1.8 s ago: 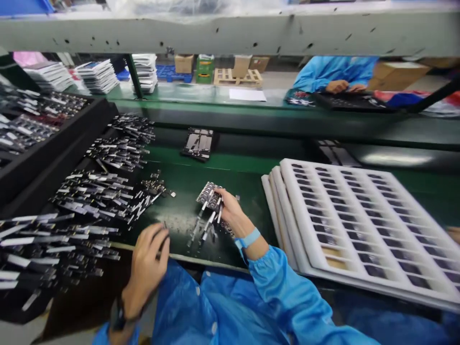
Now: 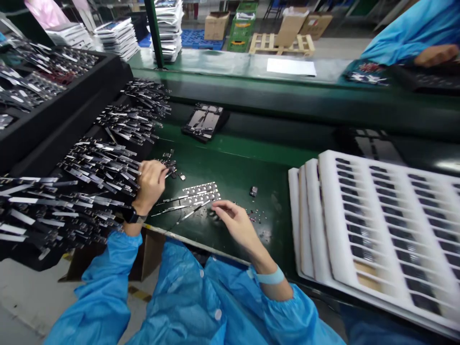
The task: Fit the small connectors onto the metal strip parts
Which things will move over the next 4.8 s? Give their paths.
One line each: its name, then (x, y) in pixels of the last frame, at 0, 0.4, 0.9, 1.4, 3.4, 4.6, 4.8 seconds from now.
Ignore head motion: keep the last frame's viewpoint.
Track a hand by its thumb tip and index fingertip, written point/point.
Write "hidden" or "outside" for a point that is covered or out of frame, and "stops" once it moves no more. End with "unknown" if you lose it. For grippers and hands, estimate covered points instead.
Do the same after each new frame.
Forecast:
small black board with flex strip: hidden (233, 183) (283, 179) (407, 165) (405, 108) hidden hidden
left hand: (166, 171)/(167, 173) (214, 182)/(208, 183) (235, 181)/(228, 184) (276, 162)/(263, 162) (366, 115)/(356, 117) (199, 216)/(194, 196) (195, 215)/(190, 198)
right hand: (212, 209)/(211, 205) (218, 182)/(216, 181) (245, 173)/(244, 184) (283, 174)/(271, 174) (396, 206)/(390, 202) (209, 199)/(208, 187) (209, 199)/(210, 189)

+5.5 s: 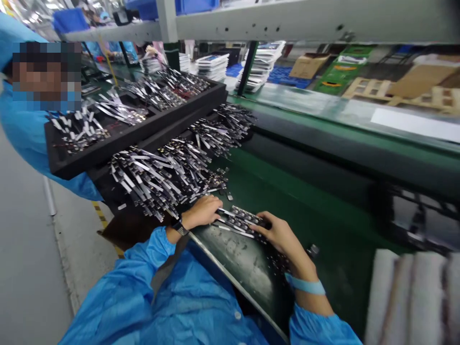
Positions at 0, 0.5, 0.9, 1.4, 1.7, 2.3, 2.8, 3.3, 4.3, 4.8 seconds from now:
panel of small circuit boards with flex strips: (241, 220) (247, 219) (247, 221) (248, 223) (247, 222) (254, 224) (257, 225) (274, 214) (272, 208) (264, 207)
left hand: (219, 217)/(219, 212) (215, 210)/(219, 203) (224, 213)/(226, 211) (218, 212)/(218, 208) (238, 211)/(239, 203) (249, 221)/(250, 216) (251, 219)/(253, 216) (260, 195)/(257, 198) (279, 201)/(267, 200) (272, 207)/(259, 208)
right hand: (250, 223)/(254, 219) (263, 219)/(263, 220) (265, 222)/(265, 222) (265, 223)/(264, 222) (261, 220)/(257, 219) (265, 225)/(264, 222) (268, 224)/(267, 223) (291, 219)/(284, 222) (286, 211)/(277, 220) (280, 209)/(269, 216)

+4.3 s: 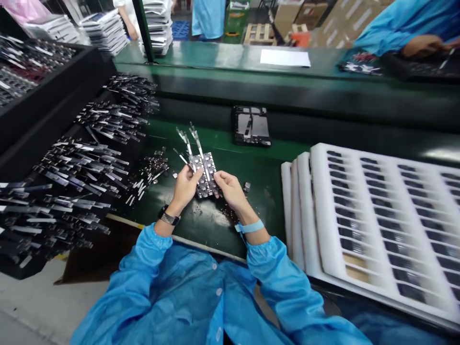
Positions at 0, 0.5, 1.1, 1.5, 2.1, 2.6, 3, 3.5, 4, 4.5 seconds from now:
panel of small circuit boards with flex strips: (205, 175) (201, 177) (198, 178) (188, 176) (190, 171) (193, 193) (195, 195) (196, 194) (182, 210) (180, 213)
bunch of loose small boards with flex strips: hidden hidden hidden (201, 183) (210, 194) hidden hidden hidden (205, 186) (213, 184)
left hand: (205, 168)/(200, 170) (203, 176)/(198, 180) (199, 178)/(195, 181) (194, 181)/(188, 185) (189, 181)/(185, 182) (192, 172)/(193, 175) (196, 174)/(195, 176) (195, 173)/(194, 177) (190, 195)/(184, 202) (153, 182)/(153, 181)
right hand: (213, 174)/(213, 183) (209, 174)/(207, 183) (204, 176)/(203, 186) (204, 181)/(204, 191) (213, 162)/(205, 165) (204, 166)/(204, 182) (204, 168)/(203, 181) (204, 167)/(201, 180) (210, 183)/(209, 192) (220, 183)/(220, 182)

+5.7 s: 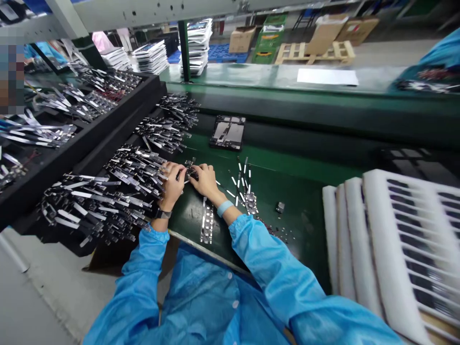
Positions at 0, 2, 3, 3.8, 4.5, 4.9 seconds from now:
panel of small circuit boards with flex strips: (207, 222) (207, 222) (207, 221) (217, 220) (217, 235) (216, 232)
small black board with flex strip: (188, 172) outside (365, 180) stops
left hand: (184, 169)/(185, 172) (420, 142)/(424, 142) (208, 233)/(203, 226) (222, 249)/(215, 237) (211, 233)/(212, 236) (206, 234)/(207, 229)
right hand: (190, 177)/(191, 167) outside (229, 220)/(224, 218) (217, 222)/(225, 205) (219, 232)/(217, 233) (226, 228)/(224, 222)

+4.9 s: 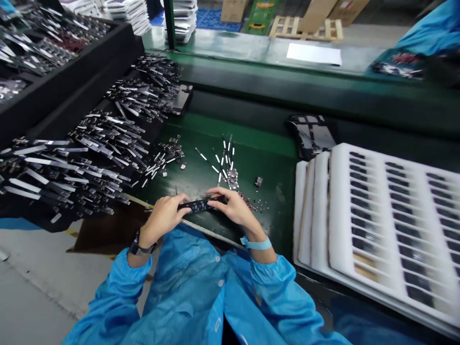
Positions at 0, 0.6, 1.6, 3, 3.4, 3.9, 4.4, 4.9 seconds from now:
panel of small circuit boards with flex strips: (198, 205) (193, 201) (201, 199) (196, 199) (201, 198) (193, 199) (199, 194) (197, 184)
left hand: (188, 208)/(190, 203) (182, 199)/(184, 199) (196, 192)/(195, 197) (204, 199)/(197, 198) (192, 201)/(193, 205) (185, 193)/(187, 199) (196, 188)/(195, 194) (188, 182)/(190, 187)
right hand: (207, 201)/(205, 196) (200, 197)/(199, 199) (203, 192)/(206, 197) (207, 206)/(205, 211) (220, 206)/(213, 202) (201, 191)/(203, 195) (202, 191)/(205, 194) (207, 181)/(204, 183)

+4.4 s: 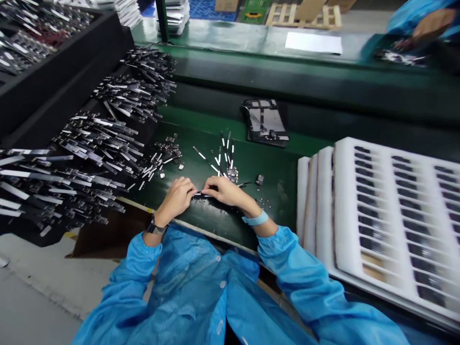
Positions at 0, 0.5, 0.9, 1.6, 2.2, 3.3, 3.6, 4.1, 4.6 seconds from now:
panel of small circuit boards with flex strips: (198, 195) (196, 184) (198, 193) (201, 200) (206, 206) (205, 199) stops
left hand: (195, 190)/(195, 196) (187, 183)/(189, 188) (192, 184)/(190, 189) (192, 190)/(191, 187) (199, 208)/(203, 213) (198, 189)/(198, 195) (198, 190)/(198, 196) (203, 193)/(203, 197) (205, 193)/(204, 196)
right hand: (202, 192)/(205, 195) (206, 183)/(204, 184) (200, 209)/(202, 200) (213, 196)/(210, 198) (212, 207)/(209, 210) (206, 192)/(210, 195) (207, 192)/(210, 196) (210, 194)/(211, 197) (210, 194)/(214, 200)

